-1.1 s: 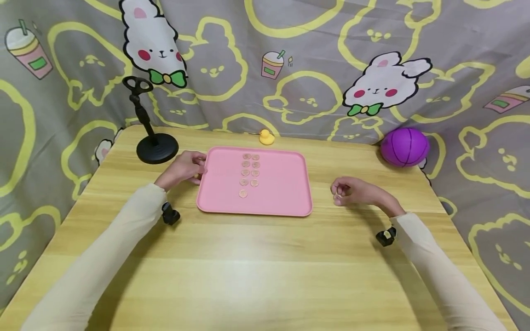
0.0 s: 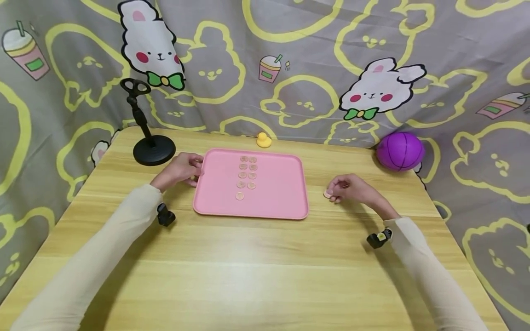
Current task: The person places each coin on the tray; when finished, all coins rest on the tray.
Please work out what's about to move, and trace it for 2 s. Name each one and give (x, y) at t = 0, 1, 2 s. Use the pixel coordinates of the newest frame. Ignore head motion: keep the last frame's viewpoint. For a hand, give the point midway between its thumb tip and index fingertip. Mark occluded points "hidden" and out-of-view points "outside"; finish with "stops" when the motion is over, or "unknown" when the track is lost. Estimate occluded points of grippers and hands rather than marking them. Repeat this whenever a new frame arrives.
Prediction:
small gold coin: (327, 194) (266, 191) (254, 195)
right hand: (331, 193) (269, 189) (256, 195)

